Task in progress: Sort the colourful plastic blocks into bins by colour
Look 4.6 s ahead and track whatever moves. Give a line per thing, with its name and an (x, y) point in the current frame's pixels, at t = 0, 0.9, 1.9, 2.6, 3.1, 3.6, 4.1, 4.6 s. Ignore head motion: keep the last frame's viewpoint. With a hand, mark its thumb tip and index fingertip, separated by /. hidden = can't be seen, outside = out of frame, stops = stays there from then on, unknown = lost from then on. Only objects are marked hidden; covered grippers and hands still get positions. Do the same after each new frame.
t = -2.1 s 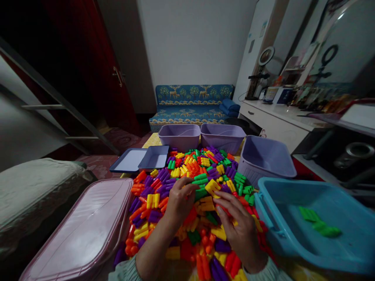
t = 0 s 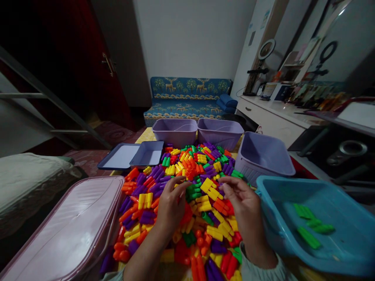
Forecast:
yellow three-tube block: (207, 186) (197, 187) (201, 188) (211, 186) (249, 153) hidden hidden hidden
left hand: (183, 190)/(192, 184) (197, 197)/(199, 187) (188, 189)/(191, 180) (189, 193)/(189, 193) (191, 193)/(191, 189) (190, 193)/(191, 189) (187, 191)/(191, 184) (187, 190)/(186, 194)
right hand: (224, 184)/(221, 181) (201, 192)/(202, 187) (207, 190)/(209, 185) (213, 189)/(213, 187) (247, 156)/(246, 156) (248, 154)/(249, 156) (191, 193)/(190, 186) (194, 194)/(197, 204)

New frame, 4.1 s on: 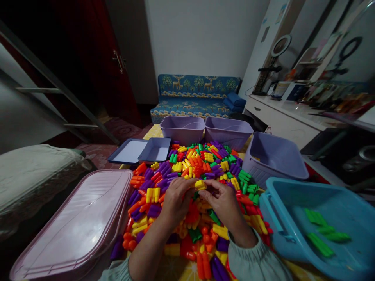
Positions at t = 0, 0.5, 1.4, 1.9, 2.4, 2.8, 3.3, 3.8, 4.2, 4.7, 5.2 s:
yellow plastic block: (200, 185) (202, 187) (229, 164) (259, 152) hidden hidden hidden hidden hidden hidden hidden
yellow three-tube block: hidden hidden (211, 199) (209, 196) (203, 188) (207, 183) (202, 188) (197, 183) (202, 187) (241, 154) hidden
left hand: (194, 188)/(198, 181) (194, 186)/(192, 190) (208, 209)/(212, 195) (205, 198)/(208, 197) (197, 189)/(200, 191) (191, 184)/(195, 183) (201, 193)/(206, 180) (192, 187)/(196, 178) (195, 189)/(201, 182) (197, 190)/(202, 186) (180, 179)/(181, 167)
right hand: (198, 190)/(197, 183) (202, 191)/(204, 201) (233, 167)/(228, 173) (260, 150)/(258, 151) (204, 193)/(204, 182) (205, 186)/(205, 186) (203, 192)/(199, 187) (204, 187)/(202, 181) (201, 193)/(199, 181) (241, 157)/(242, 159) (235, 162)/(235, 157)

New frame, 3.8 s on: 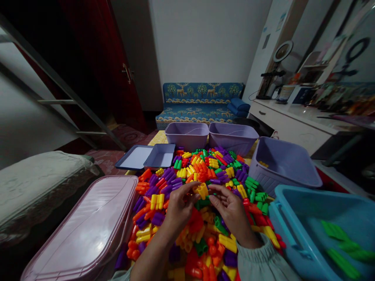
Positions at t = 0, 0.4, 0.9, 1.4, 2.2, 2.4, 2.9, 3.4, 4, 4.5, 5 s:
yellow three-tube block: (202, 190) (207, 194) (247, 160) hidden hidden hidden hidden hidden hidden hidden hidden
purple plastic block: hidden hidden hidden hidden (194, 176) (207, 181) (209, 183) (209, 184) (196, 175) (189, 154) (187, 133)
left hand: (197, 194)/(201, 185) (201, 197)/(206, 189) (202, 197)/(207, 194) (185, 186)/(186, 173) (197, 179)/(197, 170) (208, 181)/(203, 173) (203, 182)/(204, 181) (183, 177)/(185, 174) (194, 177)/(192, 175) (188, 151)/(184, 154) (190, 125)/(186, 125)
right hand: (209, 195)/(207, 188) (206, 200)/(204, 189) (247, 163)/(248, 166) (241, 169)/(240, 163) (209, 186)/(206, 180) (211, 184)/(210, 176) (208, 188)/(209, 185) (210, 186)/(212, 184) (204, 175)/(205, 174) (202, 181)/(202, 179) (203, 181)/(201, 179)

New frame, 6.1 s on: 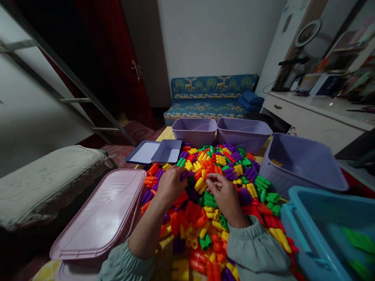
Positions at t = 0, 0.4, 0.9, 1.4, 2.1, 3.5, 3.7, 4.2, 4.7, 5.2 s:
purple plastic block: (187, 175) (202, 171) (209, 175) (206, 174) (195, 158) hidden hidden hidden hidden hidden
red plastic block: hidden hidden hidden hidden hidden hidden hidden (196, 161) (205, 169) (206, 172)
left hand: (186, 178)/(189, 172) (202, 170)/(200, 167) (209, 176)/(208, 172) (207, 175)/(206, 178) (196, 159)/(193, 165) (193, 167)/(198, 156) (192, 168)/(200, 158) (192, 166)/(198, 156) (205, 174)/(205, 163) (208, 176)/(205, 167)
right hand: (207, 179)/(206, 178) (209, 177)/(211, 168) (209, 179)/(212, 175) (209, 177)/(210, 176) (209, 177)/(209, 175) (208, 179)/(207, 176) (207, 179)/(207, 177) (208, 179)/(207, 177) (209, 178)/(208, 173) (210, 180)/(210, 176)

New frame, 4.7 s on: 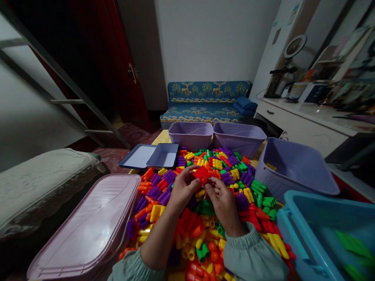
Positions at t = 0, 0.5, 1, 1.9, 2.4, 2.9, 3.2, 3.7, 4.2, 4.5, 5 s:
red plastic block: (202, 174) (203, 177) (205, 179) (166, 158) stops
yellow three-tube block: hidden hidden hidden (194, 174) (194, 175) (205, 178) (206, 179) (257, 153) (284, 173) stops
left hand: (202, 179)/(201, 168) (205, 181)/(202, 172) (207, 183)/(202, 176) (190, 166)/(190, 160) (196, 177)/(200, 172) (205, 178)/(203, 173) (203, 177)/(204, 174) (201, 176)/(202, 174) (203, 181)/(203, 179) stops
right hand: (206, 184)/(205, 178) (207, 185)/(207, 181) (207, 184)/(207, 180) (208, 184)/(206, 180) (208, 184)/(206, 180) (206, 185)/(206, 180) (206, 185)/(205, 182) (256, 158)/(257, 159) (240, 164)/(240, 161) (230, 176)/(229, 173) (221, 191)/(216, 178)

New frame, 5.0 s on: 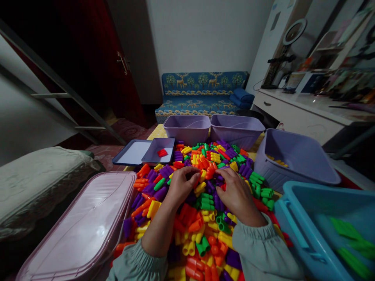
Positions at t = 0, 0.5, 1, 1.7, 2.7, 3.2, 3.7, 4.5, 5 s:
left hand: (200, 173)/(201, 173) (200, 173)/(201, 173) (199, 173)/(202, 172) (199, 171)/(201, 171) (198, 173)/(198, 172) (197, 173)/(198, 171) (197, 173)/(200, 172) (202, 179)/(204, 177) (193, 179)/(198, 174)
right hand: (220, 184)/(214, 172) (217, 181)/(214, 170) (217, 182)/(213, 170) (219, 184)/(213, 170) (217, 184)/(212, 169) (217, 185)/(212, 169) (219, 186)/(213, 170) (219, 186)/(213, 171) (216, 169)/(214, 164)

